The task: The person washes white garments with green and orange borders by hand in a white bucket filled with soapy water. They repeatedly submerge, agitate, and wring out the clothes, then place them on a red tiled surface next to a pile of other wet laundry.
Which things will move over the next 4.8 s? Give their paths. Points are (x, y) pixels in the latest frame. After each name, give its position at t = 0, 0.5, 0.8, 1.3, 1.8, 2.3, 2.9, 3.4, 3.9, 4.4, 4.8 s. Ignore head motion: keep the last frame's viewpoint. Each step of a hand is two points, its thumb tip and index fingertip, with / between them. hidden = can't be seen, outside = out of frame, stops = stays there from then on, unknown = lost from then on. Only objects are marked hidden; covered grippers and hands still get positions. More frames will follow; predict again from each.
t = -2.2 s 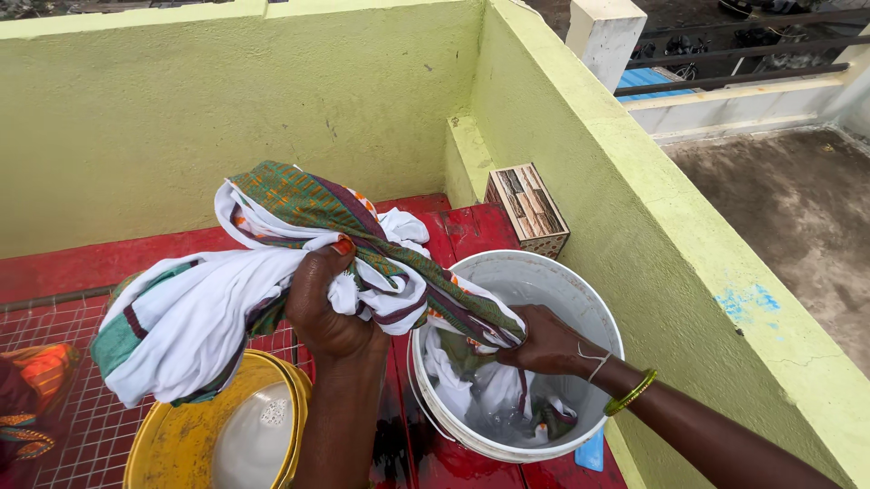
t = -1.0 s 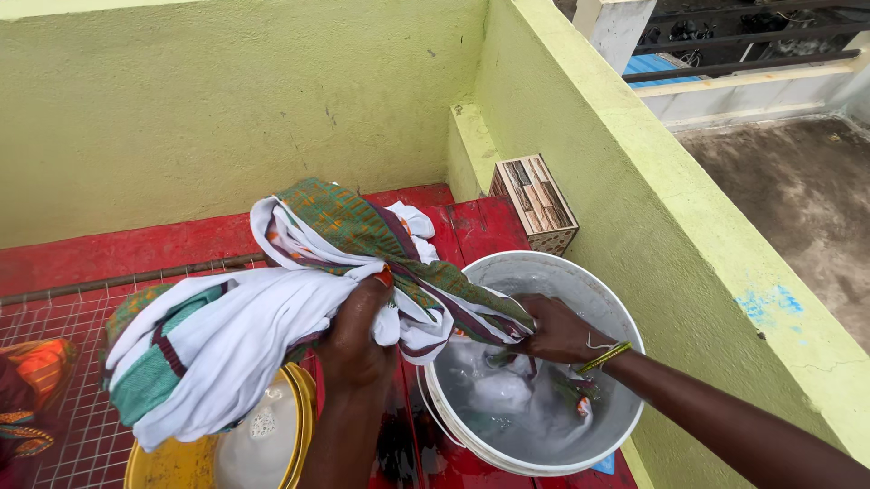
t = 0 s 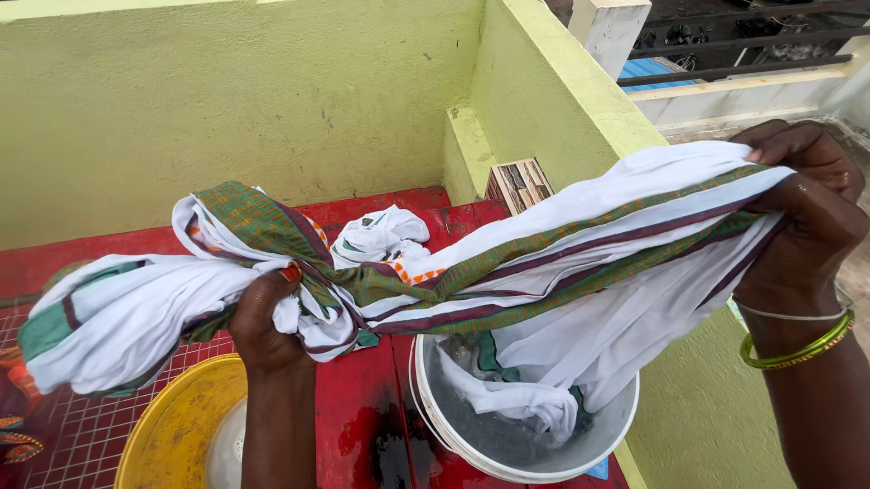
white garment with green and orange borders: (435, 283) (468, 317) (432, 301) (452, 324) (452, 324) (461, 302) (470, 307) (472, 330) (419, 339) (420, 372) (405, 322)
left hand: (279, 285)/(285, 263) (509, 348)/(514, 319) (472, 275)/(469, 259) (520, 365)/(524, 336) (456, 320)/(477, 287) (484, 298)/(496, 287) (506, 342)/(518, 337) (482, 354)/(490, 359) (395, 347)/(424, 307) (393, 377)/(412, 341) (366, 369)/(378, 331)
right hand: (728, 200)/(719, 186) (515, 253)/(507, 241) (522, 321)/(553, 235) (500, 382)/(518, 294) (496, 399)/(485, 317) (463, 380)/(500, 309) (496, 396)/(477, 368) (489, 436)/(469, 391) (522, 365)/(500, 296) (488, 361)/(464, 296) (476, 364)/(475, 318)

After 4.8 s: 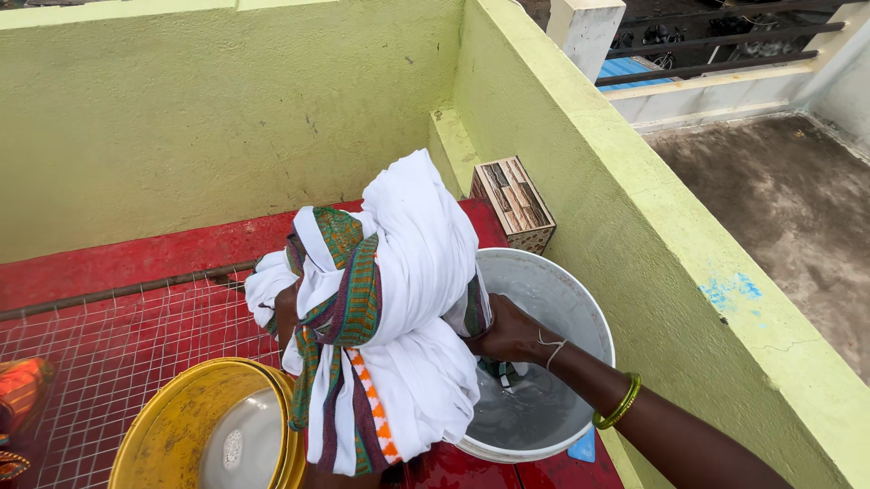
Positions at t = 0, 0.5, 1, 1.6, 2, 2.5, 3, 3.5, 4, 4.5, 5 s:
white garment with green and orange borders: (394, 312) (397, 295) (391, 333) (542, 258) (553, 296) (500, 335) (498, 293) (504, 308) (509, 343) (491, 354) (570, 294)
left hand: (357, 358)/(369, 322) (319, 347)/(325, 311) (343, 353)/(355, 325) (470, 351)/(458, 294) (453, 357)/(464, 248) (485, 329)/(495, 302) (444, 297)/(441, 277) (481, 285)/(472, 258) (450, 392)/(490, 304) (461, 344)/(470, 326) (510, 290)/(492, 241)
right hand: (465, 351)/(463, 308) (537, 243)/(530, 218) (488, 363)/(476, 328) (677, 201)/(653, 137) (621, 236)/(625, 187) (540, 347)/(515, 261) (616, 254)/(596, 232) (521, 332)/(525, 252) (544, 395)/(506, 360) (529, 395)/(514, 377) (605, 265)/(599, 247)

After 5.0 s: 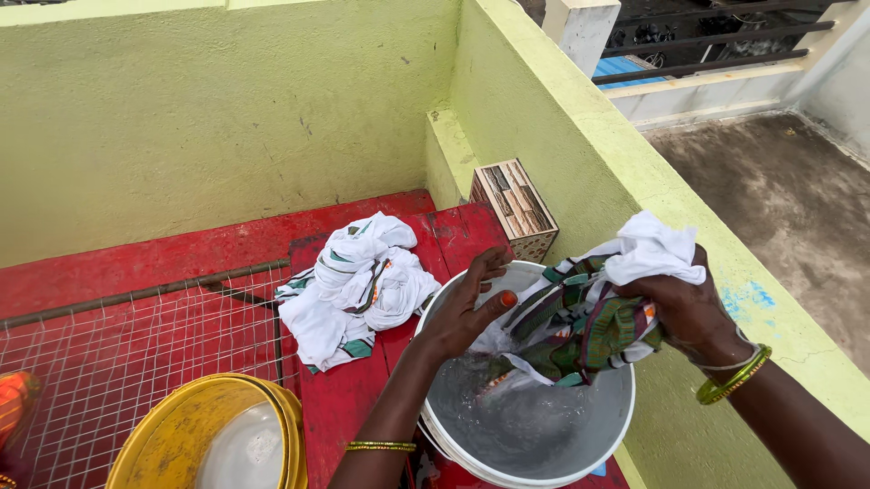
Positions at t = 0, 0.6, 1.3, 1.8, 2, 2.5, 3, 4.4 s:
white garment with green and orange borders: (585, 312) (544, 220) (550, 316) (522, 331) (512, 343) (500, 362) (507, 360) (544, 345)
left hand: (521, 308)/(499, 253) (644, 393)/(601, 336) (561, 251)/(583, 243) (530, 388)/(527, 360) (495, 441)/(480, 371) (470, 384)/(479, 349) (485, 332)/(479, 292) (526, 400)/(555, 369)
right hand: (622, 282)/(615, 263) (536, 134)/(528, 131) (582, 366)/(585, 270) (582, 320)/(563, 252) (562, 364)/(531, 302) (534, 365)/(533, 362) (521, 352)/(511, 323) (524, 299)/(501, 281)

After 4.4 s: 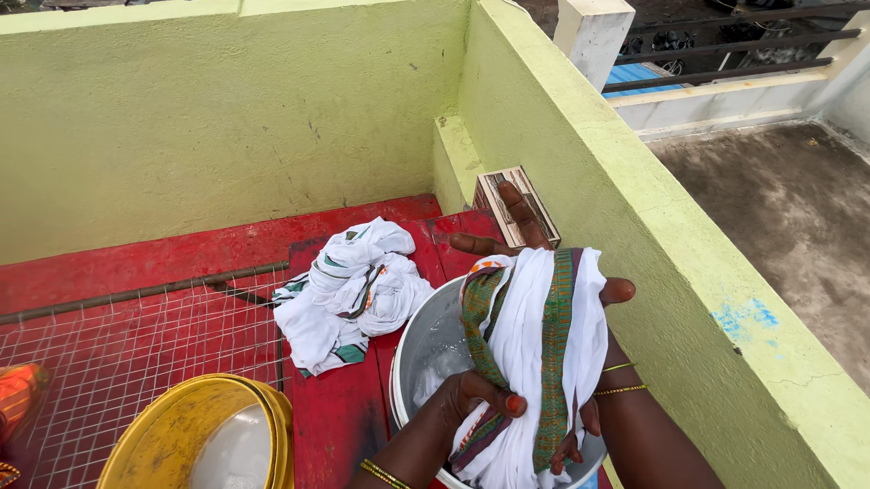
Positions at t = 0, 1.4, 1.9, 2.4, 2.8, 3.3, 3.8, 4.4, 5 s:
white garment with green and orange borders: (533, 356) (494, 360) (494, 361) (498, 346) (532, 364) (534, 366) (527, 366) (525, 366) (508, 375)
left hand: (513, 411)/(545, 380) (534, 329)/(471, 281) (531, 334)/(466, 263) (502, 343)/(518, 312) (532, 357)/(566, 361) (547, 370)/(563, 364) (554, 371)/(563, 330) (558, 377)/(560, 336) (554, 360)/(544, 319)
right hand: (512, 309)/(492, 290) (479, 265)/(492, 253) (486, 258)/(505, 247) (577, 276)/(521, 202) (610, 327)/(563, 252) (584, 312)/(557, 271) (565, 305)/(548, 282) (558, 311)/(545, 288) (494, 322)/(505, 305)

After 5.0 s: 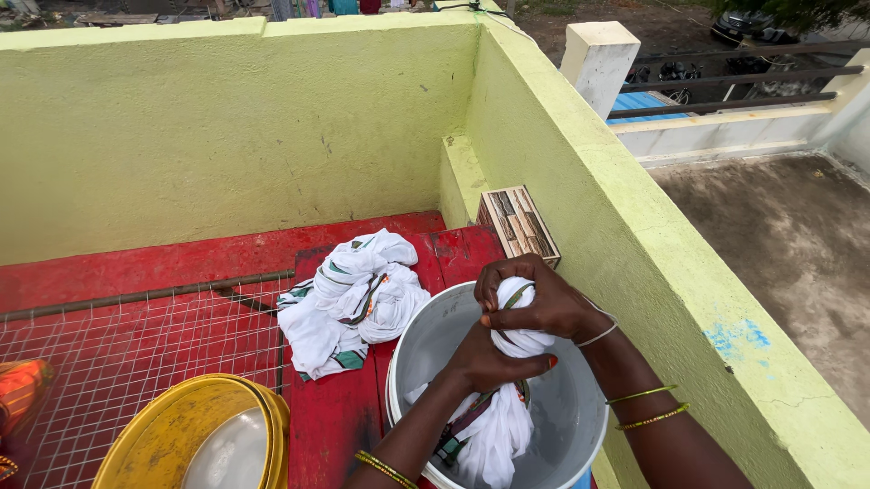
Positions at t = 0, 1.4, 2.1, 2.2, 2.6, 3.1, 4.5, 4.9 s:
white garment with green and orange borders: (503, 378) (503, 359) (507, 318) (513, 318) (513, 323) (465, 346) (465, 277) (495, 288)
left hand: (548, 365)/(540, 325) (549, 369)/(527, 309) (508, 383)/(554, 354) (499, 382)/(556, 372) (545, 355)/(546, 337) (512, 325)/(494, 300) (529, 325)/(533, 306) (537, 334)/(549, 309)
right hand: (490, 324)/(501, 309) (511, 282)/(530, 286) (602, 217)/(555, 161) (612, 256)/(519, 212) (483, 311)/(491, 260) (448, 309)/(455, 254) (494, 371)/(500, 310) (514, 397)/(487, 364)

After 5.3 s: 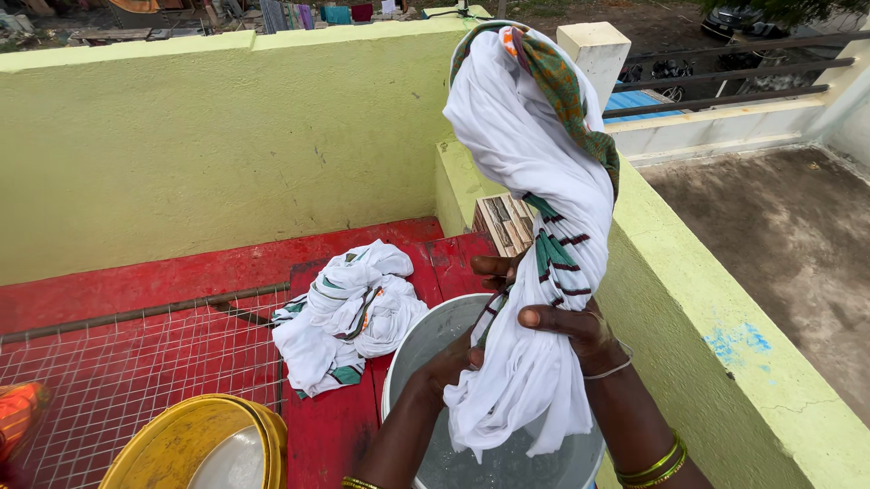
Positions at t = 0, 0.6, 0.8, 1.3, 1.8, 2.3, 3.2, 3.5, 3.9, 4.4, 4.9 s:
white garment with green and orange borders: (544, 231) (489, 280) (513, 305) (559, 285) (549, 276) (502, 251) (605, 270) (566, 267) (537, 255) (527, 256) (500, 280)
left hand: (475, 354)/(509, 313) (534, 373)/(475, 326) (537, 381)/(528, 343) (546, 383)/(558, 352) (517, 340)/(463, 296) (524, 335)/(523, 333) (573, 416)/(576, 389) (556, 362)/(519, 308) (518, 336)/(492, 304) (511, 330)/(512, 325) (530, 383)/(526, 362)
right hand: (523, 316)/(512, 267) (473, 308)/(503, 264) (553, 285)/(517, 261) (540, 269)/(523, 220) (454, 304)/(458, 293) (445, 283)/(466, 256) (581, 350)/(525, 289) (511, 311)/(505, 295) (447, 299)/(448, 285) (472, 263)/(468, 263) (481, 355)/(466, 309)

